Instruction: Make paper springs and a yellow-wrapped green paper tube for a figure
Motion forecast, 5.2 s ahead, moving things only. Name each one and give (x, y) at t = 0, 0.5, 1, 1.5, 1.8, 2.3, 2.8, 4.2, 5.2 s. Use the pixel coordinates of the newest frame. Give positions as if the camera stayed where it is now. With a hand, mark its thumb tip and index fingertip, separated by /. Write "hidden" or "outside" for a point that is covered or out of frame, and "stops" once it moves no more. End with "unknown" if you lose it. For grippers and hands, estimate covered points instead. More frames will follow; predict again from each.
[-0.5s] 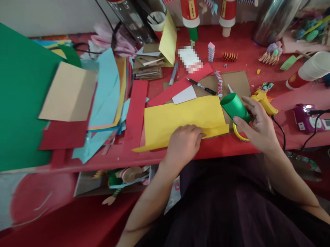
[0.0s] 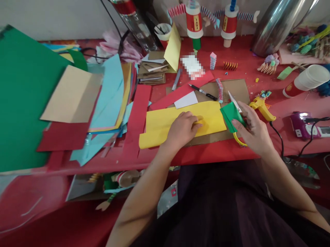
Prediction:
green paper tube: (232, 117) (228, 114) (223, 110) (217, 112) (217, 112) (216, 112) (215, 112) (229, 80) (229, 80)
yellow paper sheet: (178, 123) (177, 120) (177, 121) (173, 121) (171, 121) (171, 121) (171, 121) (172, 121) (187, 119)
left hand: (200, 124)/(197, 126) (199, 115)/(197, 116) (198, 113)/(196, 110) (198, 112)/(197, 108) (198, 113)/(197, 108) (198, 113)/(198, 108) (198, 113)/(198, 108) (197, 113)/(198, 109) (184, 131)/(185, 116)
right hand: (233, 122)/(235, 102) (233, 116)/(228, 106) (224, 114)/(223, 103) (214, 125)/(219, 102) (215, 126)/(217, 103) (215, 125)/(217, 102) (213, 126)/(215, 103) (208, 111)/(204, 99) (200, 124)/(198, 112)

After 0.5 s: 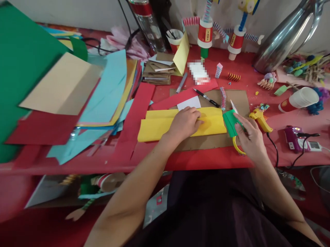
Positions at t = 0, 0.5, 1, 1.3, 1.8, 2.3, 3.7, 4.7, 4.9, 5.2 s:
green paper tube: (232, 123) (226, 118) (221, 119) (220, 120) (220, 119) (218, 119) (233, 91) stops
yellow paper sheet: (178, 123) (178, 124) (175, 123) (172, 123) (172, 123) (171, 123) (173, 124) (189, 123) (187, 123) (186, 123)
wide red paper strip: (135, 118) (135, 118) (135, 118) (135, 118) (135, 118) (135, 118) (135, 118) (135, 118) (135, 118) (142, 112)
left hand: (201, 120)/(199, 121) (200, 118)/(198, 115) (200, 117)/(199, 114) (200, 118)/(199, 113) (200, 118)/(200, 113) (200, 118)/(201, 113) (199, 118)/(200, 114) (185, 135)/(187, 119) (169, 139)/(171, 122) (142, 127)/(144, 122)
right hand: (236, 125)/(232, 115) (227, 122)/(227, 111) (216, 132)/(224, 110) (216, 132)/(221, 111) (217, 132)/(222, 110) (215, 133)/(219, 111) (211, 118)/(208, 106) (201, 129)/(200, 117) stops

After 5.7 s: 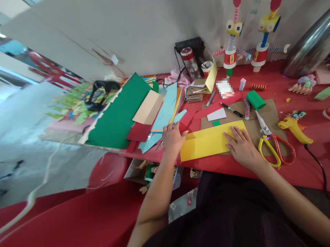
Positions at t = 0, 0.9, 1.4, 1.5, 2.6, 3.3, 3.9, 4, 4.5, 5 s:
yellow paper sheet: (212, 141) (216, 143) (227, 128) (229, 124) (207, 130) (203, 130) (204, 140) (205, 146) (209, 144) (211, 145)
wide red paper strip: (186, 119) (177, 130) stops
left hand: (185, 131)/(179, 123) (210, 151)/(205, 149) (200, 165)/(202, 148) (211, 170)/(207, 152) (193, 156)/(191, 152) (181, 153)/(180, 153) (213, 153)/(215, 139) (224, 157)/(223, 141) (223, 158)/(227, 146) (222, 154)/(221, 137)
right hand: (228, 144)/(224, 134) (240, 137)/(258, 115) (230, 138)/(229, 132) (230, 136)/(229, 131) (250, 118)/(252, 121) (244, 124)/(246, 125) (233, 130)/(238, 132) (235, 134)/(239, 134) (233, 147)/(232, 132) (235, 147)/(236, 134)

